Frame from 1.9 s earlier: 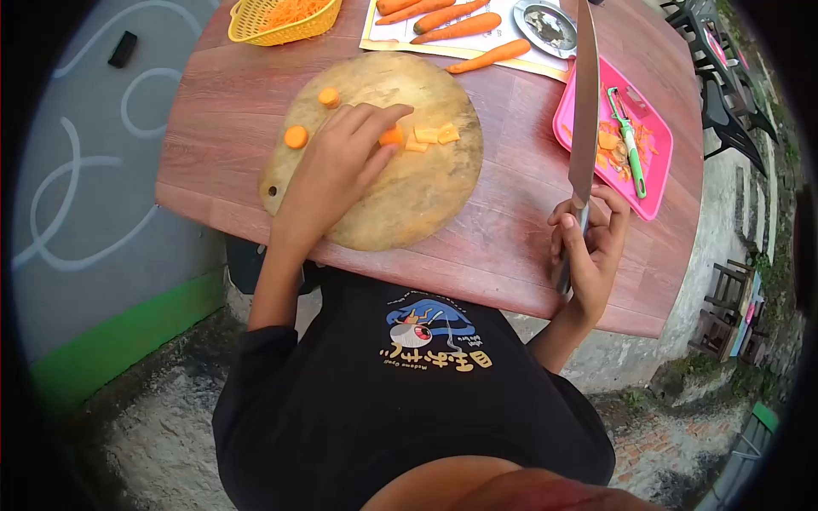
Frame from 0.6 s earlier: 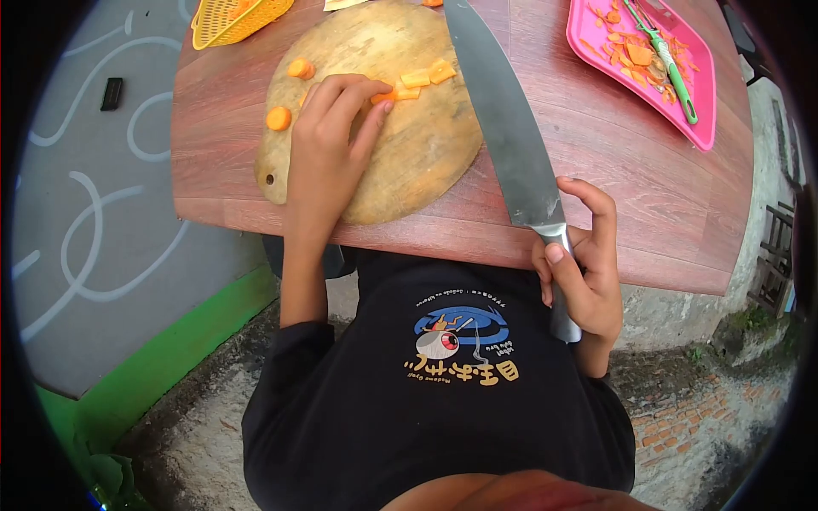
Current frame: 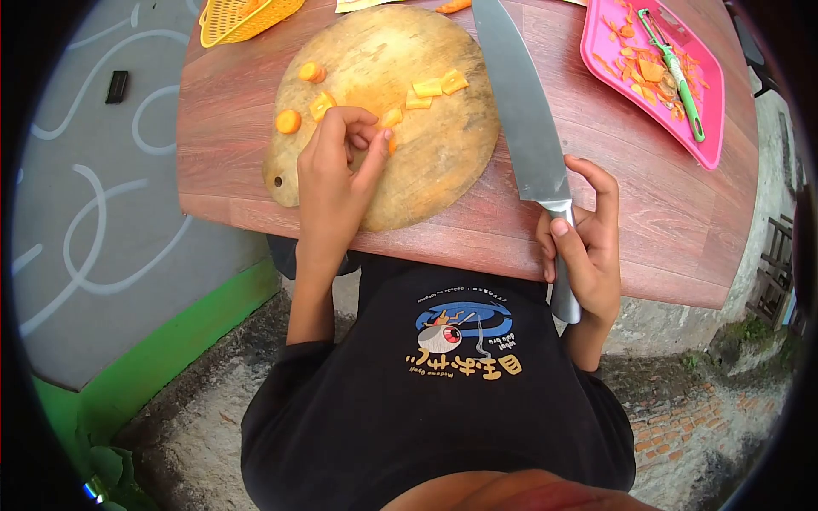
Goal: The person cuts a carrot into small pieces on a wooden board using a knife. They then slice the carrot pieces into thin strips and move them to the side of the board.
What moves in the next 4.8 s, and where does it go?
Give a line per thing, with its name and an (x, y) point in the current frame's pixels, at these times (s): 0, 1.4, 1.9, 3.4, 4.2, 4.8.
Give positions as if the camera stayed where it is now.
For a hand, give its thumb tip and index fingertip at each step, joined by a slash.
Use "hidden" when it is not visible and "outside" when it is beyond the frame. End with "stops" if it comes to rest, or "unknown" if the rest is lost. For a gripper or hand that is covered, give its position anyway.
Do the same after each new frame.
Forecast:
large steel chef's knife: (530, 134) (521, 139) (500, 152) (489, 229) (486, 227) (464, 209)
left hand: (386, 143)/(369, 130) (381, 173)/(376, 126) (356, 135)/(366, 97) (388, 148)/(374, 100) (383, 148)/(380, 99) (380, 145)/(375, 91)
right hand: (553, 217)/(566, 157) (543, 217)/(553, 157) (532, 237)/(539, 173) (534, 292)/(525, 237) (533, 291)/(523, 239) (505, 277)/(497, 222)

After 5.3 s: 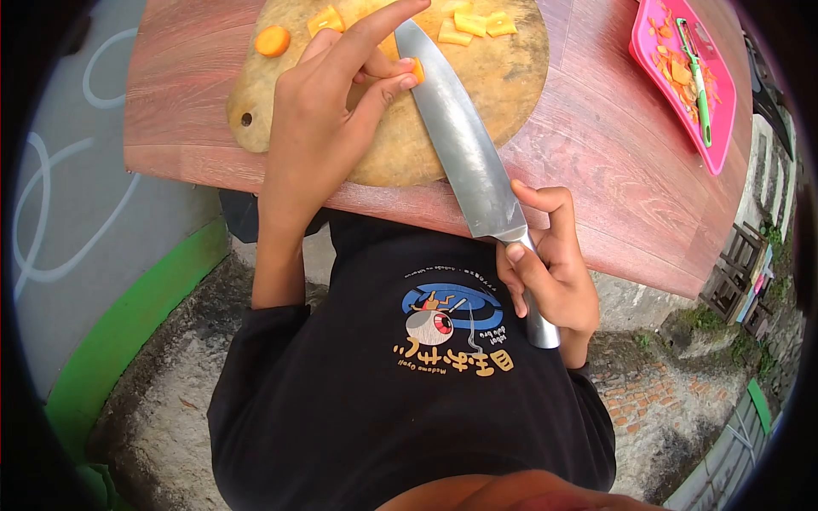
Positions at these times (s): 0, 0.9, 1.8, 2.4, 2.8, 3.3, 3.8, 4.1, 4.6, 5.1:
large steel chef's knife: (473, 166) (441, 114) (435, 87) (515, 112) (468, 83) (506, 71) (557, 52) (547, 46) (438, 39) (614, 49)
orange carrot chunk: (417, 70) (426, 94) (392, 60) hidden hidden hidden (385, 72) stops
left hand: (405, 82)/(417, 7) (407, 107)/(425, 21) (376, 82)/(375, 12) (390, 39)/outside (409, 45)/(423, 26) outside (346, 27)/outside (318, 13)/outside (318, 40)/(295, 16) (411, 98)/(408, 34)
right hand: (507, 248)/(509, 184) (449, 180)/(471, 120) (440, 183)/(462, 102) (536, 220)/(550, 123) (489, 195)/(511, 96) (511, 176)/(532, 89) (538, 158)/(580, 97) (534, 155)/(574, 93) (525, 166)/(515, 89) (596, 136)/(617, 87)

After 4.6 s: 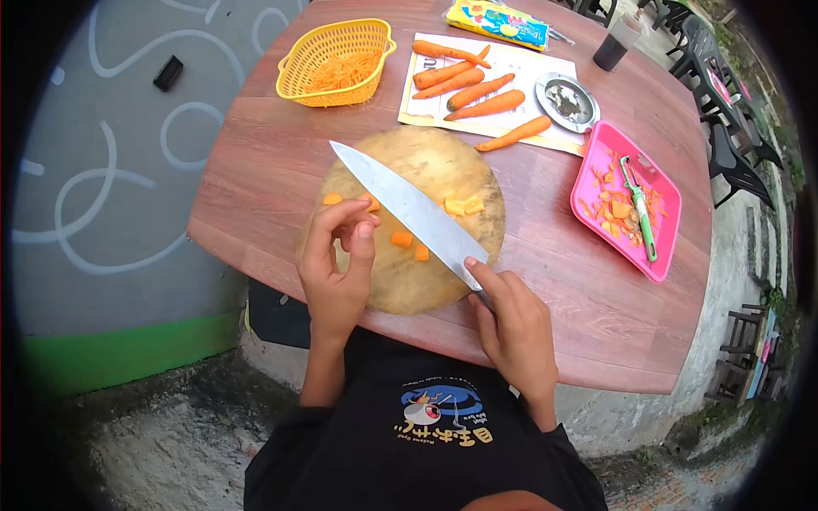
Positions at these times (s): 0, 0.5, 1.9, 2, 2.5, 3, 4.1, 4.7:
large steel chef's knife: (432, 227) (539, 219) (535, 228) (537, 226) (537, 234) (540, 237) (557, 228) (554, 235)
small flat carrot slice: (421, 252) (422, 249) (429, 221) (429, 221) (429, 225) hidden (424, 231) (420, 229)
left hand: (372, 225)/(361, 207) (415, 260)/(416, 223) (424, 236)/(434, 180) (423, 238)/(438, 185) (421, 237)/(443, 196) (423, 234)/(440, 193) (411, 240)/(416, 203) (414, 246)/(422, 213)
right hand: (479, 303)/(468, 259) (524, 280)/(543, 244) (521, 274)/(530, 255) (521, 273)/(530, 254) (521, 273)/(531, 256) (526, 270)/(533, 253) (528, 274)/(537, 258) (527, 281)/(538, 262)

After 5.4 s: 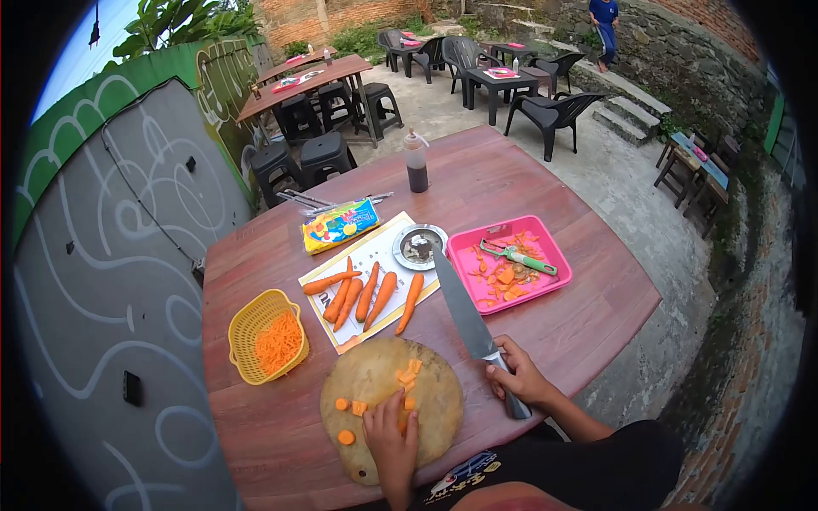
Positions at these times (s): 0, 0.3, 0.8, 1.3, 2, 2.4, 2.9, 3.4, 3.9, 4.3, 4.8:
large steel chef's knife: (474, 330) (473, 331) (474, 333) (468, 341) (757, 360) hidden hidden hidden (779, 357) hidden hidden
left hand: (416, 415)/(403, 393) (419, 410)/(407, 387) (423, 412)/(421, 402) (420, 410)/(408, 406) (418, 412)/(412, 400) (414, 419)/(409, 397) (378, 433)/(376, 419) (389, 425)/(389, 412) (356, 439)/(361, 436) (382, 431)/(369, 408) (442, 444)/(457, 430)
right hand: (486, 369)/(483, 353) (486, 371)/(482, 357) (484, 370)/(480, 354) (481, 373)/(477, 358) (747, 377)/(747, 375) unknown

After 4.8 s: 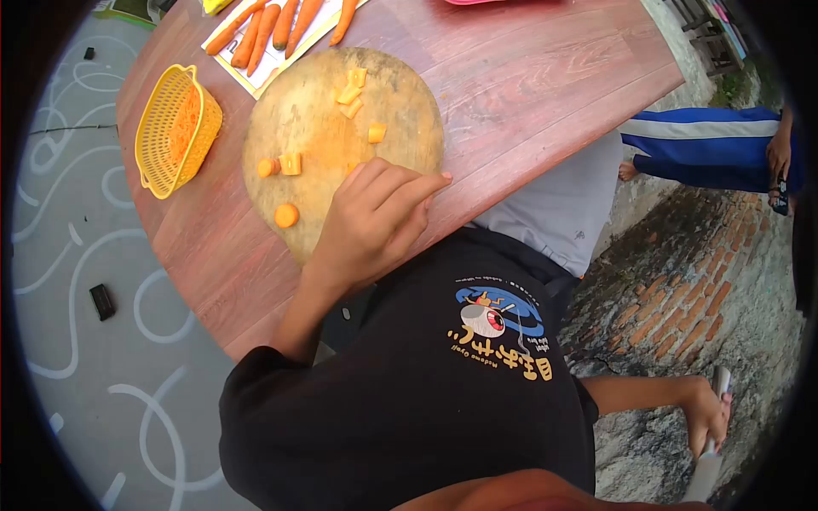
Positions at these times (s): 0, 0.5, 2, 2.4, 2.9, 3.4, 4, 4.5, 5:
large steel chef's knife: (707, 468) (772, 381) (788, 206) (785, 212) (775, 220) (784, 224) (754, 152) (489, 10) (454, 23)
small flat carrot slice: (376, 133) (376, 133) (376, 133) (376, 133) (376, 133) (376, 133) (376, 133) (363, 133) (350, 133)
bunch of flat carrot slices: (350, 95) (350, 95) (350, 95) (350, 95) (350, 95) (350, 95) (350, 95) (350, 95) (329, 99)
left hand: (419, 193)/(441, 164) (346, 210)/(348, 185) (547, 437)/(476, 428) (302, 228)/(281, 206) (315, 199)/(278, 173) unknown

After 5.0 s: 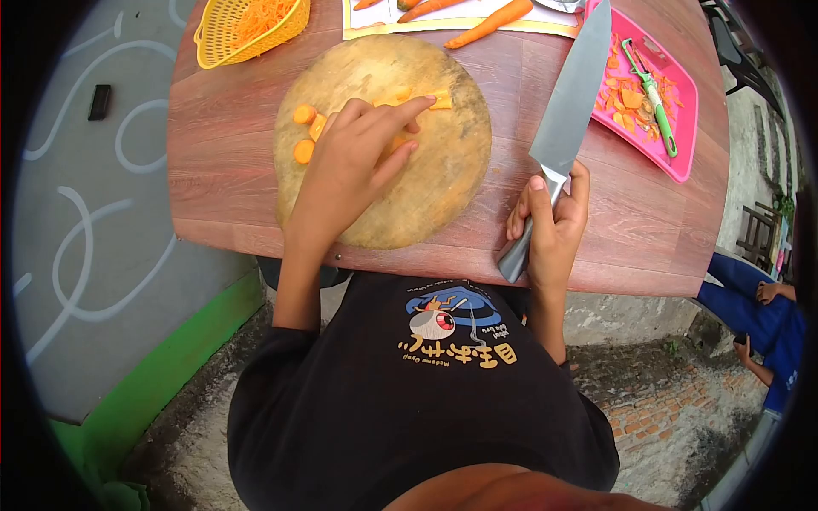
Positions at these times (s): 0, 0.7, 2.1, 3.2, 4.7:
large steel chef's knife: (564, 128) (537, 142) (474, 141) (436, 129) (426, 119)
orange carrot chunk: (372, 179) (372, 179) (435, 113) hidden hidden
bunch of flat carrot slices: (404, 98) (374, 108) (373, 97) stops
left hand: (406, 144)/(431, 100) (381, 116)/(390, 64) (436, 130)/(440, 67) (425, 129)/(418, 75) (430, 135)/(405, 89)
right hand: (534, 175)/(544, 159) (514, 187)/(526, 162) (477, 224)/(492, 173) (465, 235)/(456, 180) (453, 207)/(437, 150)

